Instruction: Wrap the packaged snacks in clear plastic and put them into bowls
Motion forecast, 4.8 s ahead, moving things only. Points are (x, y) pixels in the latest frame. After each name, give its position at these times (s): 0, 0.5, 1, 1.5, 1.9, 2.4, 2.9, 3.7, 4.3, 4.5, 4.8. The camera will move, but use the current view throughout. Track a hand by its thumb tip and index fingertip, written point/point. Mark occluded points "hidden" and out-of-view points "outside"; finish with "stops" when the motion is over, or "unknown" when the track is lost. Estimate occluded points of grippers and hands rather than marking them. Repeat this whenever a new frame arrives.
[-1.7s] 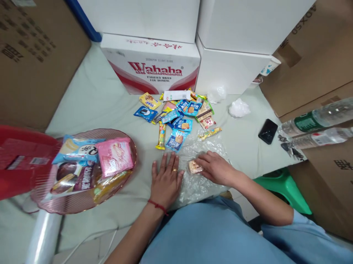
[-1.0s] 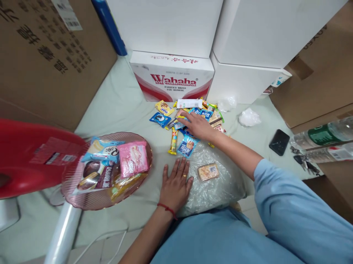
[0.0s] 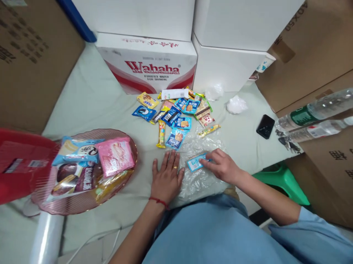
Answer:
light blue snack packet: (196, 163) (194, 165) (199, 165) (197, 161) (196, 161) (192, 138) (170, 113) stops
red snack packet: (206, 120) (206, 120) (206, 120) (206, 120) (206, 120) (206, 120) (205, 119) (197, 156) (196, 161) (196, 162) (202, 158)
right hand: (207, 163)/(199, 161) (199, 175)/(189, 158) (205, 169)/(193, 157) (201, 170)/(192, 156) (202, 168)/(191, 155) (195, 145)/(187, 132) (208, 121)/(201, 119) (201, 147)/(196, 148) (198, 166)/(193, 154) (198, 168)/(192, 154) (217, 190)/(209, 162)

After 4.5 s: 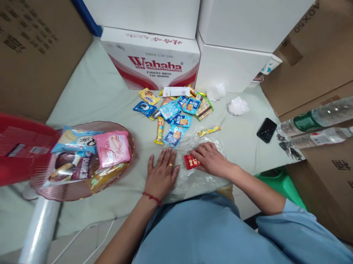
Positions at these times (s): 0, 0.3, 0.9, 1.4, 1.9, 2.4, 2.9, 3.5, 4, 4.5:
red snack packet: (191, 161) (196, 158) (196, 158) (196, 158) (194, 157) (197, 157) (197, 156) (197, 158) (190, 156) (190, 159)
clear plastic wrap sheet: (196, 170) (196, 170) (197, 160) (194, 153) (194, 152) (200, 147) (199, 152) (198, 154) (189, 154) (190, 158)
left hand: (177, 166)/(178, 151) (172, 169)/(175, 152) (169, 180)/(174, 178) (167, 159)/(167, 165) (166, 156)/(166, 160) (189, 165)/(197, 158) (191, 165)/(196, 160) (191, 167)/(197, 160) (190, 172)/(196, 165) (160, 156)/(158, 153)
right hand: (194, 167)/(189, 153) (210, 191)/(204, 162) (216, 167)/(208, 167) (209, 153)/(210, 157) (190, 156)/(191, 154) (194, 154)/(194, 156) (192, 140)/(192, 135) (194, 143)/(194, 142) (194, 165)/(189, 164) (187, 165)/(196, 168)

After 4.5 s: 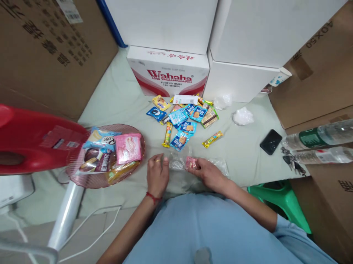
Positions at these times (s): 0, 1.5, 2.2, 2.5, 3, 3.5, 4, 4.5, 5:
tan biscuit packet: hidden hidden hidden (188, 165) (139, 168) (106, 167) (124, 168) (112, 164) (112, 164)
red snack packet: (191, 164) (195, 162) (189, 158) (186, 156) hidden hidden hidden hidden hidden
clear plastic wrap sheet: (191, 164) (195, 162) (189, 154) (187, 160) (139, 166) (106, 167) (124, 168) (112, 162) (112, 162)
left hand: (166, 157)/(164, 153) (193, 175)/(200, 168) (174, 168)/(177, 163) (184, 169)/(180, 154) (140, 167)/(133, 155) (109, 161)/(114, 159) (123, 160)/(122, 139) (142, 176)/(142, 157) (171, 164)/(174, 158)
right hand: (189, 168)/(196, 171) (203, 167)/(199, 167) (190, 165)/(187, 154) (190, 158)/(186, 154) (176, 162)/(172, 150) (205, 158)/(203, 154) (219, 144)/(217, 143) (251, 123)/(252, 118) (251, 118)/(253, 121)

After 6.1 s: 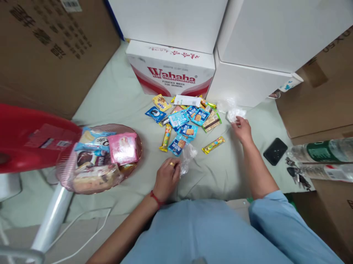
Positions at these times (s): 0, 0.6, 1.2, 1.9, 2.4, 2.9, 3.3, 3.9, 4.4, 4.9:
crumpled clear plastic piece: (187, 155) (186, 158) (178, 154) (177, 149) (180, 151) (177, 152) (178, 163) (179, 160) (180, 165) (185, 162)
left hand: (178, 164)/(181, 164) (176, 160)/(176, 161) (172, 150)/(172, 158) (168, 150)/(168, 157) (173, 161)/(163, 155) (177, 159)/(177, 159) (174, 165)/(173, 160) (175, 153)/(172, 159) (175, 156)/(173, 163) (171, 150)/(169, 157)
right hand: (234, 123)/(236, 118) (189, 156)/(191, 155) (192, 157)/(190, 158) (187, 162)/(188, 157) (191, 158)/(192, 157) (194, 161)/(194, 158) (184, 163)/(185, 162) (184, 167)/(185, 163) (182, 160)/(182, 156) (195, 159)/(195, 160)

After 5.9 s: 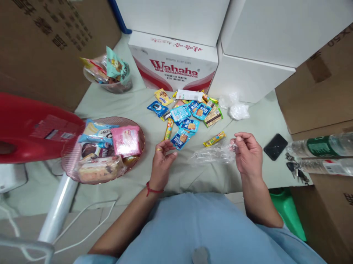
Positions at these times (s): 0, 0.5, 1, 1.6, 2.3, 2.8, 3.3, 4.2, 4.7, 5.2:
crumpled clear plastic piece: (215, 154) (219, 158) (222, 162) (211, 150) (207, 158) (267, 201) (276, 206) hidden hidden hidden
crinkled clear plastic sheet: hidden hidden hidden hidden hidden hidden hidden (248, 104) (196, 155) (179, 156)
left hand: (177, 151)/(170, 142) (205, 171)/(201, 144) (206, 153)/(209, 153) (193, 140)/(193, 144) (190, 138)/(188, 145) (198, 163)/(197, 158) (184, 163)/(183, 160) (184, 163)/(183, 161) (199, 155)/(196, 149) (179, 164)/(175, 154)

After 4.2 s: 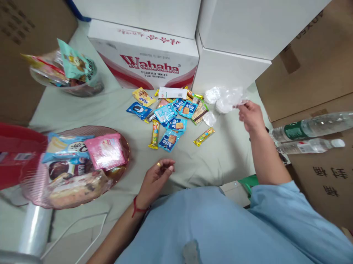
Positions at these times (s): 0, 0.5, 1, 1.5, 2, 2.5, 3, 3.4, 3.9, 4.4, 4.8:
crinkled clear plastic sheet: (232, 99) (188, 156) (170, 160) (175, 157) (191, 156) (199, 148) (197, 151) (195, 156) (203, 156) (194, 165) (191, 167)
left hand: (176, 167)/(175, 164) (190, 156)/(186, 150) (171, 168)/(165, 158) (172, 155)/(168, 157) (177, 164)/(171, 161) (197, 154)/(194, 152) (175, 152)/(175, 152) (164, 169)/(163, 163) (189, 148)/(187, 146) (165, 150)/(166, 156) (166, 155)/(169, 157)
right hand: (234, 105)/(232, 108) (196, 154)/(197, 157) (224, 103)/(224, 99) (188, 157)/(187, 157) (204, 142)/(205, 143) (205, 144)/(206, 147) (219, 146)/(220, 148) (224, 151)/(225, 154) (224, 154)/(224, 157) (231, 161)/(231, 162) (197, 149)/(193, 147)

